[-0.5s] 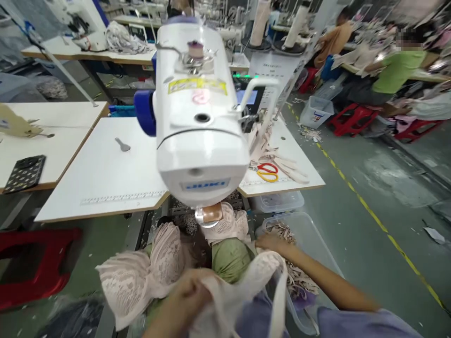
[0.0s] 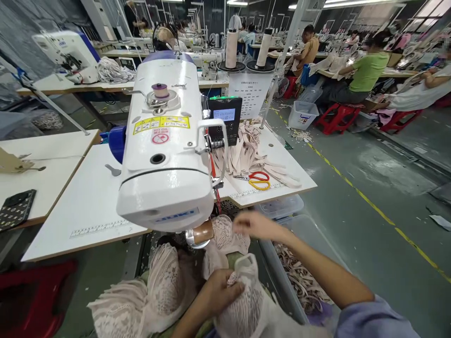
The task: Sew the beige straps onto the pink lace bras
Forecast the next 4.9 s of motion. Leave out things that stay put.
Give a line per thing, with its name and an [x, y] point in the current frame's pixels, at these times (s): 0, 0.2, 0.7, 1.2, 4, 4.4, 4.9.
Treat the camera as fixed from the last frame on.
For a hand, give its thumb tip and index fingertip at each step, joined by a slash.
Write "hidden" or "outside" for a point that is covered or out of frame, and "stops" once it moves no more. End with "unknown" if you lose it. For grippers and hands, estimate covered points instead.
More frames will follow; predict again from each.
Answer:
pink lace bra: [243, 302] [245, 301] [213, 298] [207, 293] [213, 271] [216, 262] [211, 249]
beige strap: hidden hidden [229, 230] [220, 250] hidden hidden hidden
left hand: [252, 288]/[245, 299] [237, 275]/[226, 289] [208, 257]/[202, 280] [204, 263]/[203, 285] [201, 236]/[209, 236] [192, 241]/[199, 239] [182, 242]/[191, 240]
right hand: [232, 222]/[234, 226] [234, 167]/[233, 169] [229, 246]/[225, 244] [216, 261]/[214, 263] [203, 208]/[208, 213] [201, 206]/[206, 207] [201, 205]/[201, 205]

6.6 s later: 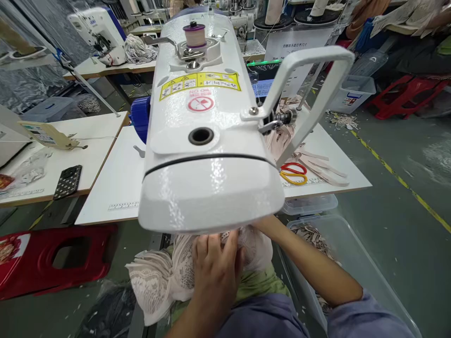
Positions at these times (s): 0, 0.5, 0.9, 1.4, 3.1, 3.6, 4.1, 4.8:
pink lace bra: [250, 248] [252, 246] [240, 248] [242, 249] [257, 264] [249, 287] [243, 266] [229, 263]
beige strap: hidden hidden hidden hidden [139, 277] [227, 274] [233, 274] [241, 274]
left hand: [236, 244]/[235, 223] [233, 245]/[232, 226] [220, 237]/[212, 224] [226, 237]/[206, 231] [98, 246]/[124, 247] [235, 279]/[231, 292] unknown

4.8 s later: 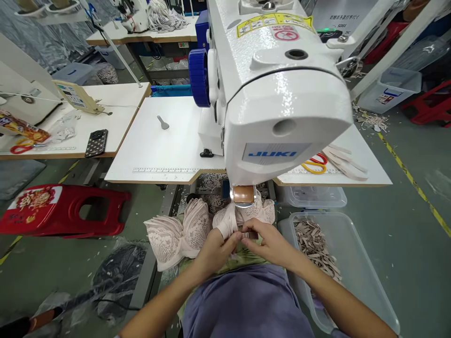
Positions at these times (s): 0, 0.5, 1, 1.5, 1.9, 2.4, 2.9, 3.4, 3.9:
pink lace bra: [231, 222] [228, 220] [232, 223] [237, 225] [237, 221] [242, 224] [241, 224] [235, 227] [225, 208]
beige strap: [240, 231] [240, 225] [245, 230] [252, 232] [252, 222] [259, 232] [263, 228] [270, 220] [250, 203]
left hand: [245, 232]/[240, 238] [240, 223]/[240, 226] [243, 234]/[244, 233] [249, 236]/[246, 239] [249, 231]/[249, 234] [252, 235]/[254, 239] [256, 230]/[249, 238] [224, 225]/[234, 216] [242, 235]/[245, 208]
right hand: [244, 236]/[244, 232] [244, 227]/[239, 227] [246, 232]/[245, 235] [249, 240]/[247, 242] [258, 230]/[254, 229] [257, 235]/[261, 232] [256, 234]/[255, 236] [258, 226]/[254, 225] [260, 199]/[265, 204]

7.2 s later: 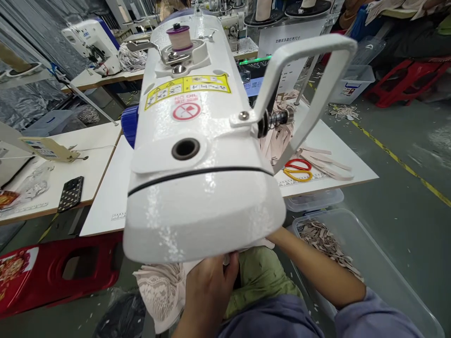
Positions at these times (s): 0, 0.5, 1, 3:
pink lace bra: [211, 261] [215, 247] [261, 277] [232, 264]
beige strap: hidden [237, 247] hidden [225, 256]
left hand: [231, 251]/[224, 224] [230, 257]/[214, 227] [272, 324]/[256, 272] [226, 252]/[228, 264]

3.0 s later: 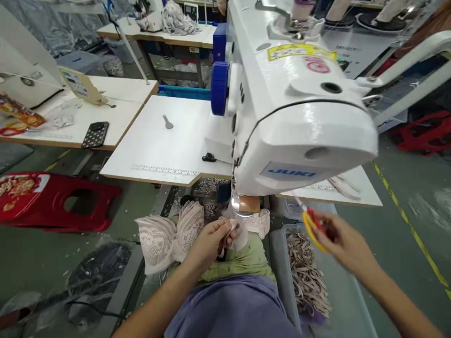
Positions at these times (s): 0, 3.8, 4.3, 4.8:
pink lace bra: [238, 233] [223, 214] [224, 216] [220, 214]
left hand: [236, 221]/[232, 233] [240, 230]/[242, 204] [240, 229]/[240, 202] [234, 228]/[238, 201]

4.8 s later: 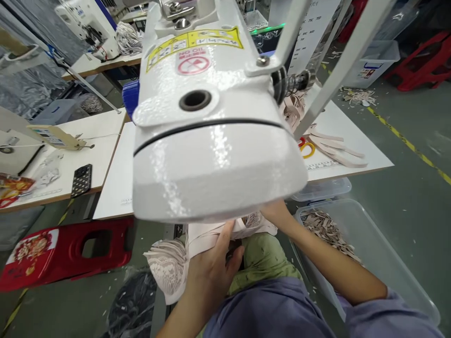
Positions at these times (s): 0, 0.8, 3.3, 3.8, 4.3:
pink lace bra: [215, 235] [215, 233] [231, 231] [279, 294] [268, 261]
left hand: [234, 245]/[230, 215] [240, 242]/[228, 213] [171, 283]/[171, 289] [246, 240]/[251, 240] [254, 237]/[255, 237]

